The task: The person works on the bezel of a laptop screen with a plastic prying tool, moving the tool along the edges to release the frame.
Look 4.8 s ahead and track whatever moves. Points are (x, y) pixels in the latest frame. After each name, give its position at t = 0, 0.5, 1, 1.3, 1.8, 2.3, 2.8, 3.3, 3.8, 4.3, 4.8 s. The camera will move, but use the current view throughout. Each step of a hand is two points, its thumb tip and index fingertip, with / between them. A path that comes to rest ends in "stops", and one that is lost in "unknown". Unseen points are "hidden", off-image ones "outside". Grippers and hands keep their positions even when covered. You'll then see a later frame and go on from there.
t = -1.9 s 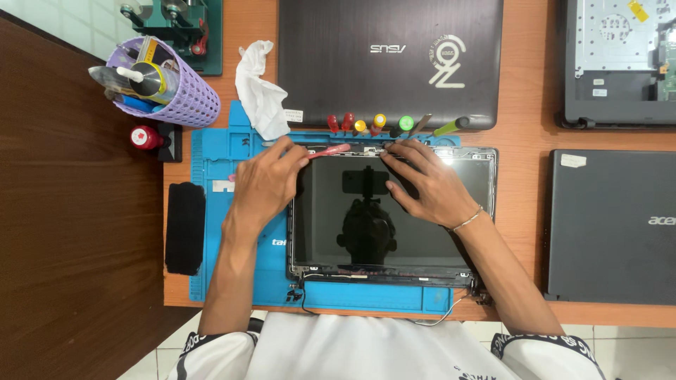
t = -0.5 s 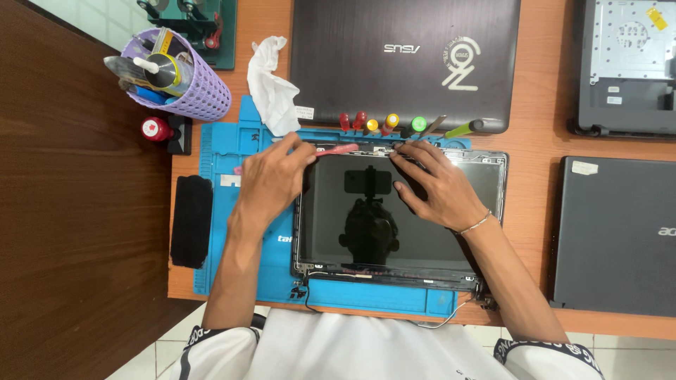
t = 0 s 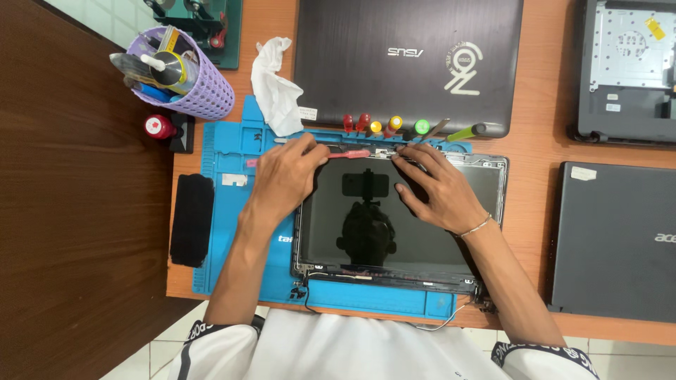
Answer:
pink toothbrush: (314, 157) (290, 158) (288, 159) (286, 157) (297, 157) (302, 153) (314, 154) (324, 158) (308, 164) (280, 162) (285, 151)
left hand: (321, 156)/(318, 157) (301, 157)/(300, 154) (297, 160)/(298, 155) (296, 156)/(295, 153) (305, 155)/(301, 154) (314, 150)/(313, 149) (326, 153)/(322, 150) (335, 157)/(331, 154) (319, 164)/(317, 162) (288, 161)/(287, 160) (287, 152)/(294, 148)
right hand: (399, 187)/(394, 157) (398, 187)/(393, 156) (399, 187)/(394, 158) (399, 187)/(394, 157) (399, 187)/(394, 157) (399, 187)/(395, 157) (400, 187)/(395, 157) (401, 188)/(396, 158) (400, 187)/(396, 157) (400, 188)/(395, 157) (370, 192)/(361, 162)

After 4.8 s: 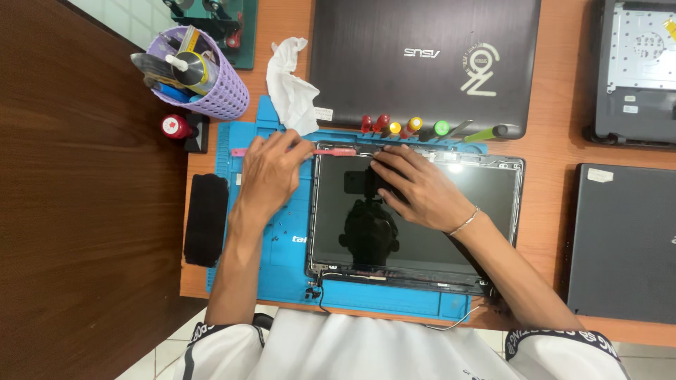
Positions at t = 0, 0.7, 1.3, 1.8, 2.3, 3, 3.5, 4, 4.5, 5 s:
pink toothbrush: (298, 152) (289, 146) (293, 148) (302, 149) (299, 150) (281, 151) (284, 150) (296, 154) (302, 155) (304, 157)
left hand: (300, 153)/(308, 150) (296, 147)/(303, 144) (303, 149)/(309, 145) (314, 151)/(316, 148) (308, 148)/(310, 147) (290, 152)/(297, 147) (295, 149)/(298, 147) (305, 154)/(308, 152) (312, 155)/(312, 153) (314, 156)/(313, 153)

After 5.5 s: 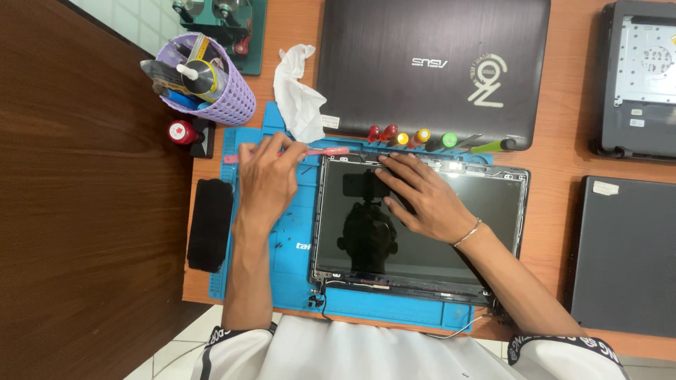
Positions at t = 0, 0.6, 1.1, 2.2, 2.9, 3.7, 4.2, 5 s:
pink toothbrush: (292, 154) (286, 153) (281, 161) (283, 167) (278, 172) (275, 175) (282, 175) (283, 174)
left hand: (303, 156)/(309, 151) (295, 156)/(303, 152) (292, 163)/(294, 162) (292, 166)/(291, 164) (287, 169)/(285, 167) (285, 172)/(280, 172) (292, 172)/(285, 172) (289, 171)/(286, 173)

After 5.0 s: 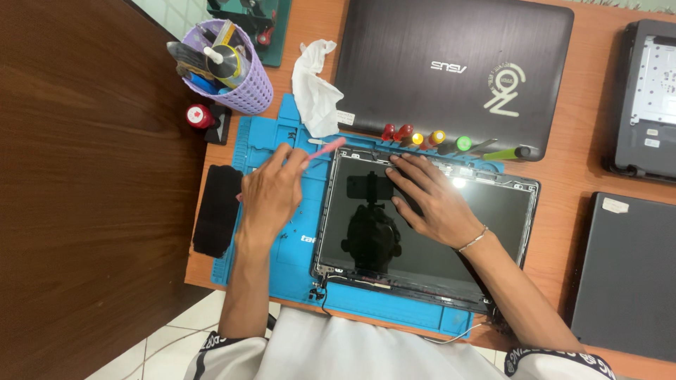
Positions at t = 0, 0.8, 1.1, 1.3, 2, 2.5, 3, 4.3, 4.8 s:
pink toothbrush: (297, 166) (298, 151) (303, 156) (298, 159) (302, 161) (307, 181) (315, 180) (318, 187) (317, 200)
left hand: (304, 163)/(300, 164) (305, 153)/(307, 150) (311, 157)/(313, 154) (309, 158)/(308, 157) (311, 160)/(309, 160) (313, 179)/(307, 180) (318, 177)/(315, 180) (319, 183)/(317, 186) (318, 197)/(316, 202)

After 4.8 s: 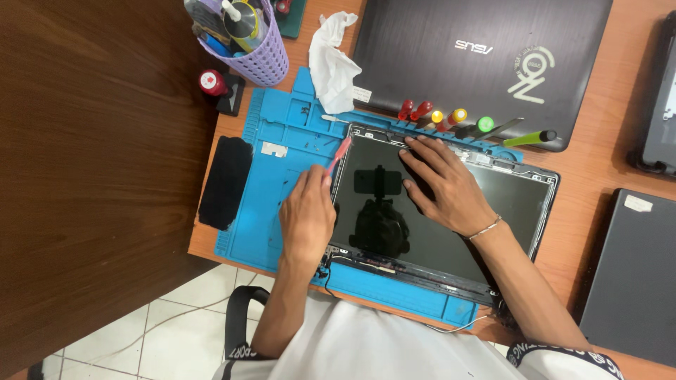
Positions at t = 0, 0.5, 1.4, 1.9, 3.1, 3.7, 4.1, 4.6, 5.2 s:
pink toothbrush: (324, 180) (325, 152) (333, 152) (345, 161) (364, 161) (378, 163) (384, 165) (332, 158) (321, 186)
left hand: (325, 177)/(323, 182) (328, 150)/(327, 152) (339, 150)/(334, 154) (355, 156)/(349, 160) (373, 157)/(367, 159) (389, 157)/(382, 159) (395, 160)/(393, 157) (336, 156)/(333, 158) (326, 183)/(325, 185)
right hand: (400, 179)/(392, 144) (402, 179)/(396, 144) (403, 176)/(397, 142) (406, 180)/(401, 144) (409, 185)/(415, 152) (425, 169)/(434, 154) (430, 167)/(436, 160) (417, 169)/(421, 150) (369, 202)/(369, 156)

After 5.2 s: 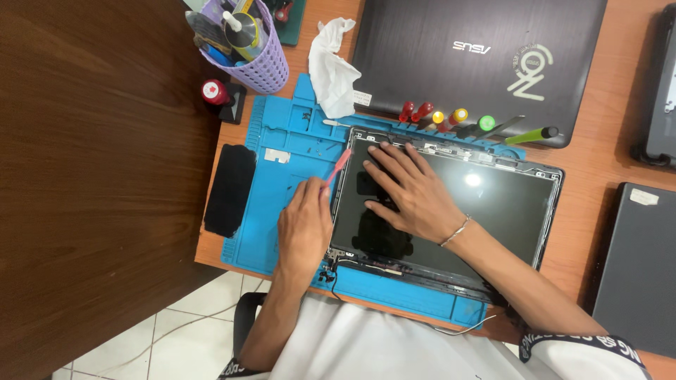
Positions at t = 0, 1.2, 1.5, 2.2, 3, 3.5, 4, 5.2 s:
pink toothbrush: (320, 191) (323, 178) (324, 176) (329, 192) (333, 164) (333, 166) (336, 168) (332, 179)
left hand: (325, 189)/(324, 190) (330, 176)/(326, 178) (332, 174)/(327, 177) (333, 186)/(328, 188) (338, 160)/(333, 161) (336, 164)/(332, 165) (340, 164)/(334, 166) (335, 175)/(331, 177)
right hand: (368, 206)/(366, 161) (358, 203)/(359, 160) (358, 203)/(359, 160) (362, 203)/(363, 161) (356, 200)/(365, 158) (352, 192)/(360, 143) stops

